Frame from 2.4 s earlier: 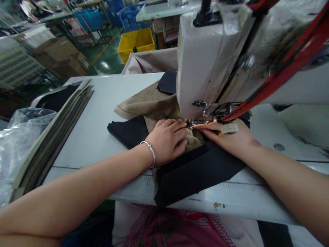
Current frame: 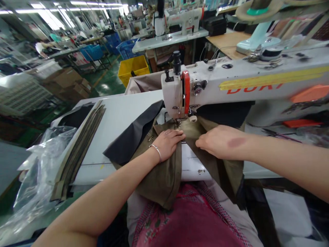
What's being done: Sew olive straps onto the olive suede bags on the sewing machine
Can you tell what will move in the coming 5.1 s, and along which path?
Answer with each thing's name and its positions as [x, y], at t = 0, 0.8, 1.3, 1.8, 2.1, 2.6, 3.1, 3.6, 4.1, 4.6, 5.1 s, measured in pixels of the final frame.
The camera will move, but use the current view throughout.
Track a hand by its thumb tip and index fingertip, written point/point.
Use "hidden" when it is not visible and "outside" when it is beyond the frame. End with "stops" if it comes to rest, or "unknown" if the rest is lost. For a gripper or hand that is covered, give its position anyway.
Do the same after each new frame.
olive suede bag panel with black lining: [177, 141] [185, 141] [191, 146] [182, 148] [184, 145] [183, 148] [181, 142] stops
left hand: [176, 143]/[187, 137] [182, 144]/[188, 138] [182, 146]/[190, 142] [183, 147]/[189, 138] [176, 144]/[186, 141] [176, 145]/[185, 147] [173, 146]/[186, 146] [177, 146]/[186, 150] [175, 139]/[176, 142] [177, 143]/[182, 145] [180, 149]/[187, 144]

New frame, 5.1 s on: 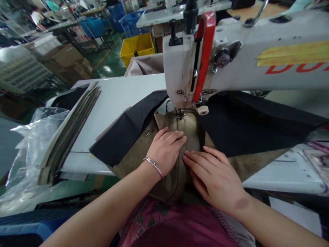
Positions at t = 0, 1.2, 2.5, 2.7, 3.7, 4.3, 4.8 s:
olive suede bag panel with black lining: [184, 137] [181, 136] [183, 137] [183, 138] [179, 127] [169, 112] [165, 110]
left hand: [181, 145]/[189, 140] [180, 132]/[186, 127] [179, 175]/[187, 164] [180, 168]/[186, 163] [178, 166]/[188, 147] [178, 142]/[188, 129] [179, 137]/[184, 135]
right hand: [193, 173]/[183, 160] [188, 154]/[181, 146] [202, 190]/[193, 182] [202, 191]/[192, 182] [201, 170]/[189, 163] [196, 146]/[190, 143] [192, 142]/[187, 139]

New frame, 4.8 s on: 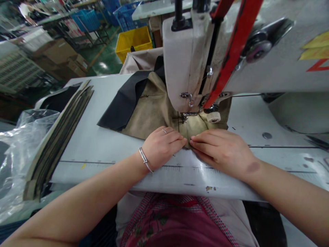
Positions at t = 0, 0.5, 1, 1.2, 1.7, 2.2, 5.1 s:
olive suede bag panel with black lining: [164, 113] [166, 115] [161, 108] [159, 105] [154, 99] [145, 96] hidden
left hand: [182, 145]/[187, 141] [184, 149]/[188, 147] [183, 144]/[188, 140] [181, 138]/[187, 136] [179, 129]/[184, 128] [171, 119]/[175, 117] unknown
right hand: [197, 150]/[191, 146] [197, 153]/[191, 148] [195, 151]/[187, 141] [194, 145]/[187, 135] [192, 140]/[187, 126] [193, 137]/[187, 125] unknown

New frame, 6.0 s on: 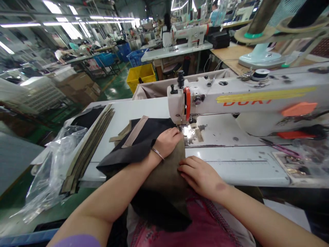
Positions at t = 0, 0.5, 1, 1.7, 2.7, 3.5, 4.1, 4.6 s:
olive suede bag panel with black lining: [154, 165] [152, 157] [153, 151] [154, 151] [155, 156] [155, 157] [153, 162] [151, 158]
short olive strap: [217, 131] [179, 132] [178, 130] [179, 130] [179, 131] [180, 130] [174, 131] [174, 131]
left hand: [181, 137]/[183, 137] [177, 139]/[180, 137] [177, 136]/[179, 134] [178, 135]/[181, 134] [179, 134]/[181, 135] [178, 131]/[181, 133] [162, 149]/[170, 140] [118, 161]/[111, 144]
right hand: [185, 174]/[178, 172] [186, 145]/[182, 146] [189, 139]/[183, 137] [190, 138]/[184, 136] [189, 139]/[183, 135] [189, 138]/[185, 135] [190, 138]/[185, 136] [188, 148]/[182, 145]

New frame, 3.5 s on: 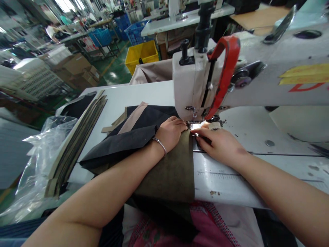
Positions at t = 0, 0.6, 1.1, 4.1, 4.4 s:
olive suede bag panel with black lining: [154, 161] [150, 169] [148, 164] [248, 188] [247, 185]
short olive strap: [189, 128] [180, 131] [180, 131] hidden hidden
left hand: [185, 128]/[189, 130] [162, 156]/[174, 145] [107, 165]/[93, 145] [226, 168]/[212, 160] [231, 174]/[224, 164]
right hand: [199, 138]/[193, 133] [201, 138]/[194, 135] [198, 153]/[190, 147] [304, 170]/[300, 157] [312, 179]/[313, 174]

